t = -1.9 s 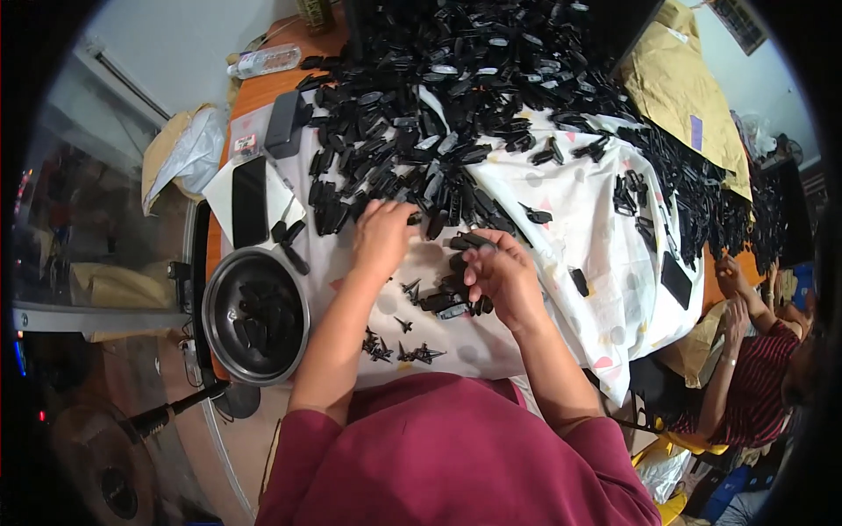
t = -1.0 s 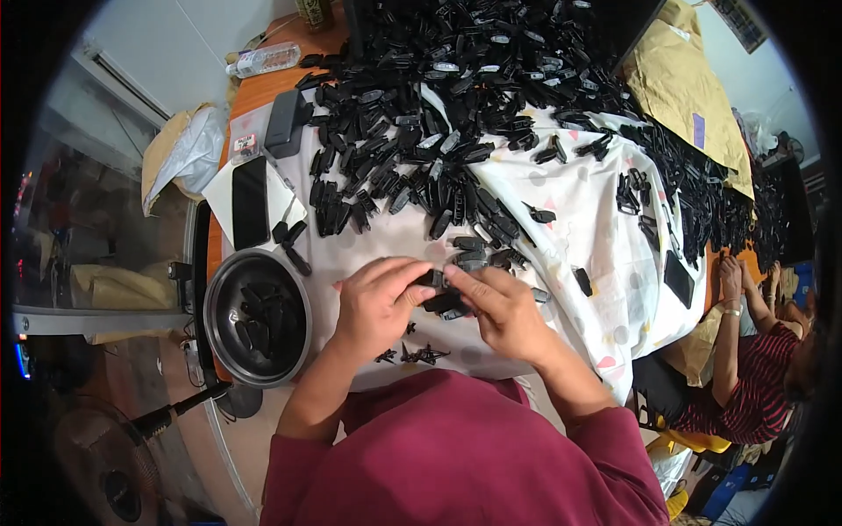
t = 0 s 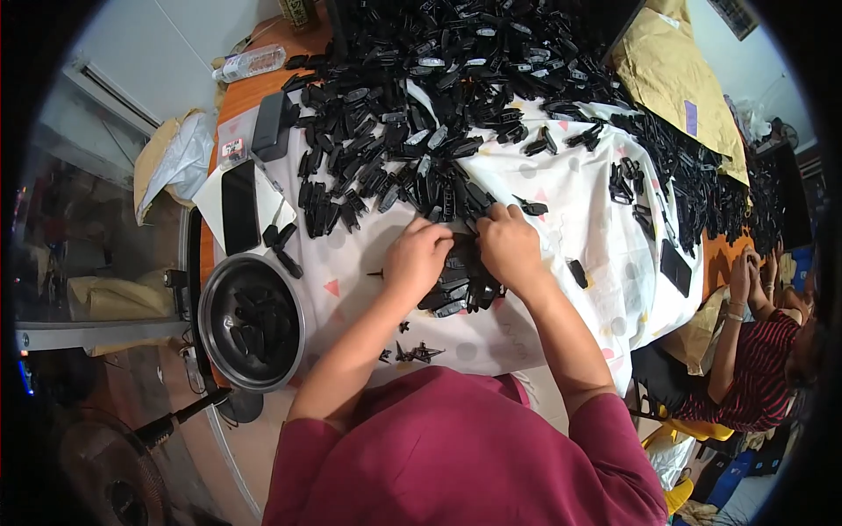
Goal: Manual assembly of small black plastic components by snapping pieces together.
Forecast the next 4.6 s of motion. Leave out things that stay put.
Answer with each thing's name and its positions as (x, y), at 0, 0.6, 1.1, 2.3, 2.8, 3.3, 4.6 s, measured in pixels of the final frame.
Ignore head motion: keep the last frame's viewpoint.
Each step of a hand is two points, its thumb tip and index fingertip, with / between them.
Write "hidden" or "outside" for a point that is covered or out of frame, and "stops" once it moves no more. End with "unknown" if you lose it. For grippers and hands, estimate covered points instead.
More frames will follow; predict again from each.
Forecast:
black plastic shell: hidden (454, 241) (434, 266) hidden hidden hidden hidden
black plastic shell: hidden hidden hidden hidden (445, 257) (440, 255) (435, 273)
left hand: (442, 241)/(441, 233) (446, 253)/(455, 225) (443, 284)/(436, 251) (436, 252)/(433, 244) (437, 260)/(432, 254) (447, 269)/(445, 244) (454, 281)/(451, 254)
right hand: (486, 238)/(489, 234) (487, 246)/(468, 231) (476, 263)/(463, 256) (512, 218)/(516, 208) (494, 300)/(486, 279) (460, 289)/(465, 266) (466, 290)/(464, 263)

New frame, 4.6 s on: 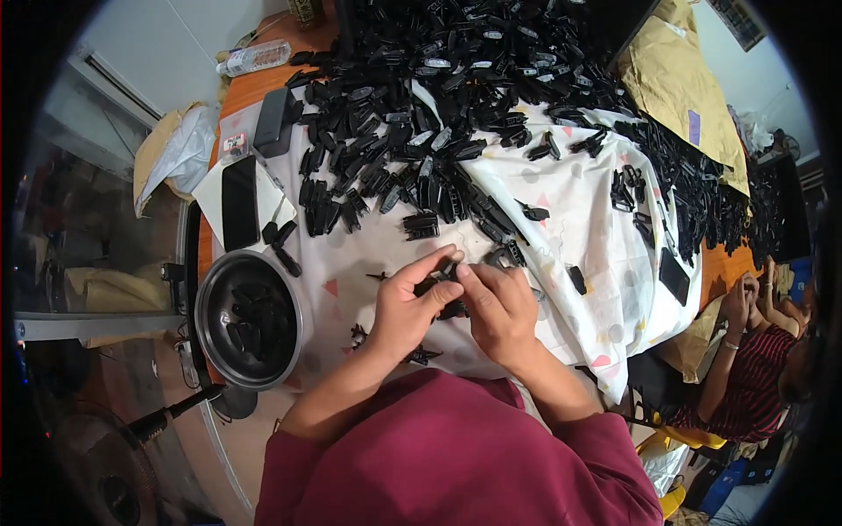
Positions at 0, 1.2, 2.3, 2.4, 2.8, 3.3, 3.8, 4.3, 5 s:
black plastic shell: (421, 233) (432, 239) (447, 259) (446, 267) (449, 273) (449, 271) (254, 305) hidden hidden
black plastic frame clip: hidden hidden hidden hidden (480, 250) (480, 250) (476, 251) (492, 250) (463, 276)
black plastic shell: hidden (423, 221) (423, 221) (423, 221) (423, 221) (423, 221) (423, 221) (428, 232) (453, 270)
left hand: (456, 284)/(454, 256) (423, 253)/(416, 242) (450, 273)/(446, 251) (449, 276)/(445, 253) (448, 286)/(448, 266) (450, 285)/(453, 264) (272, 297)/(261, 283) (426, 238)/(422, 231) (453, 285)/(453, 258)
right hand: (468, 293)/(468, 266) (494, 269)/(485, 253) (484, 277)/(483, 246) (484, 280)/(482, 247) (476, 294)/(472, 262) (468, 293)/(472, 267) (496, 258)/(490, 240) (487, 257)/(488, 242) (474, 291)/(469, 261)

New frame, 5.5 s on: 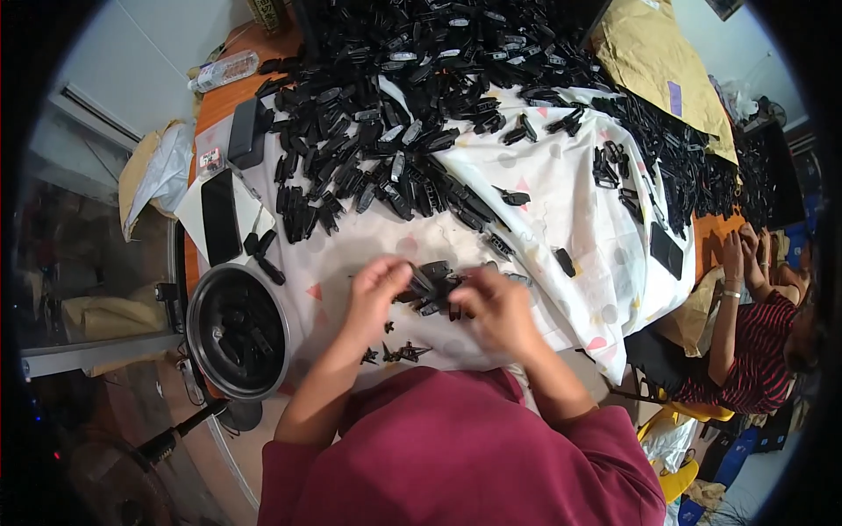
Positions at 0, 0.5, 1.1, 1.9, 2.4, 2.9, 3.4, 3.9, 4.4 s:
black plastic shell: hidden (426, 252) (430, 275) (391, 270) (403, 277) (431, 283) (430, 284) (444, 288) (435, 295)
left hand: (400, 269)/(406, 262) (424, 265)/(417, 258) (439, 291)/(433, 263) (399, 284)/(392, 258) (410, 287)/(405, 261) (430, 293)/(427, 267) (422, 285)/(430, 268) (422, 291)/(427, 263) (414, 295)/(422, 281)
right hand: (465, 292)/(470, 274) (487, 281)/(499, 273) (467, 257)/(461, 260) (558, 294)/(560, 288) (460, 258)/(445, 242) (454, 276)/(457, 285) (496, 249)/(461, 261) (474, 292)/(459, 277) (454, 304)/(457, 280)

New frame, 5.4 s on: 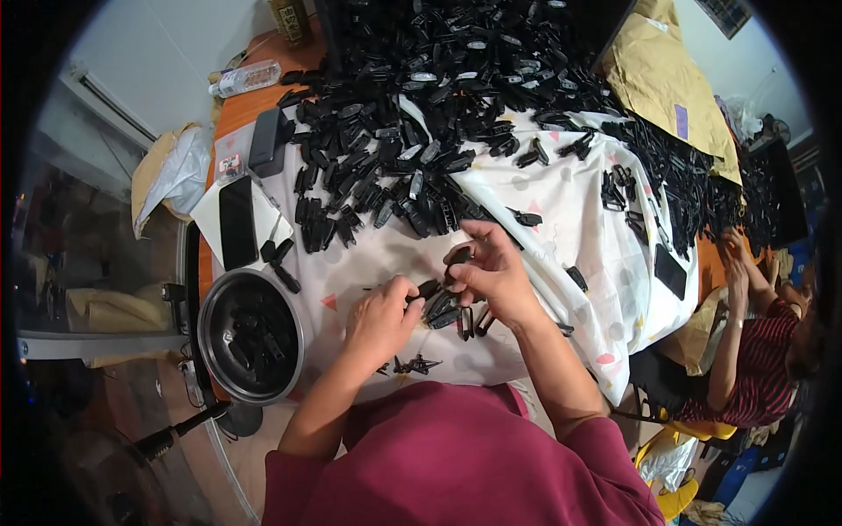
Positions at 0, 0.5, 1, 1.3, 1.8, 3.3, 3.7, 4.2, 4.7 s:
black plastic shell: (426, 289) (440, 282) (441, 297) (447, 295) (413, 324) hidden hidden hidden hidden
black plastic shell: hidden hidden hidden hidden hidden (405, 296) (404, 304) (448, 311) (452, 306)
black plastic frame clip: hidden hidden hidden hidden hidden (490, 318) (467, 321) (469, 311) (467, 308)
left hand: (417, 306)/(410, 291) (440, 300)/(423, 276) (441, 310)/(433, 288) (445, 309)/(441, 283) (391, 325)/(396, 305) (407, 302)/(402, 278) (408, 316)/(404, 289) (450, 328)/(447, 300) (453, 323)/(451, 293)
right hand: (455, 271)/(454, 249) (450, 297)/(454, 261) (471, 310)/(463, 277) (471, 311)/(465, 282) (454, 316)/(447, 290) (552, 328)/(552, 314) (468, 335)/(472, 313) (485, 306)/(481, 307) (464, 313)/(469, 300)

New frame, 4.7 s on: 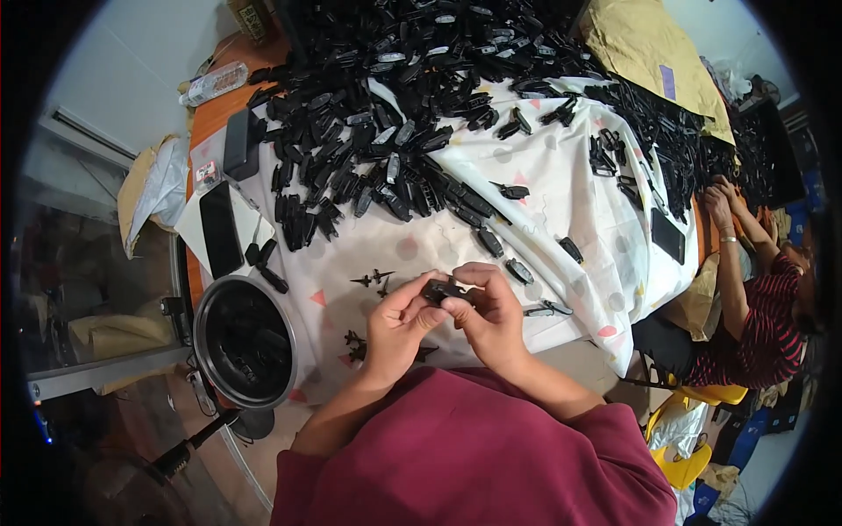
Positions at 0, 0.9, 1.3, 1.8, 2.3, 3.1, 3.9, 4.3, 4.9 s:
black plastic shell: hidden (427, 304) (426, 305) (427, 303) (416, 306) (407, 310) (404, 307) stops
handful of black plastic frame clips: (606, 153) (606, 153) (606, 153) (606, 153) (606, 153) (606, 149) (596, 151) (580, 154) hidden
left hand: (441, 309)/(436, 278) (415, 307)/(418, 303) (413, 312)/(416, 307) (426, 317)/(425, 295) (419, 316)/(413, 297) (415, 318)/(407, 299) (412, 315)/(404, 296) stops
right hand: (451, 297)/(455, 282) (533, 320)/(531, 306) (550, 302)/(531, 294) (523, 290)/(528, 267) (541, 235)/(540, 216) (580, 162)/(619, 143) (594, 131)/(600, 134) (569, 143)/(571, 136) (649, 185)/(656, 185)

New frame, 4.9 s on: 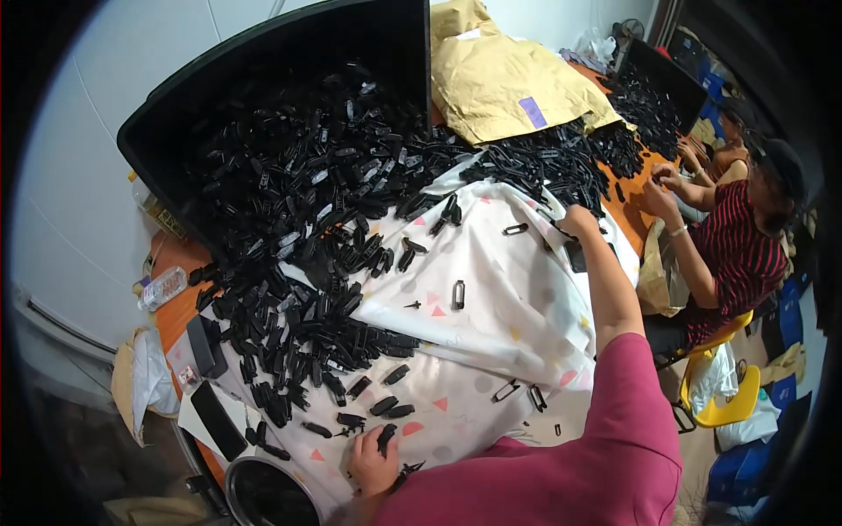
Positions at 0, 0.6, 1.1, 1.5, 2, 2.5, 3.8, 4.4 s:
handful of black plastic frame clips: hidden (529, 163) (517, 169) (528, 182) (465, 247) (455, 260) stops
right hand: (558, 220)/(565, 215) (511, 178)/(525, 167) (508, 186)/(529, 164) (522, 192)/(536, 184) (493, 185)/(498, 184) (526, 153)/(528, 153) (523, 182)/(521, 175) (518, 176)/(517, 170)

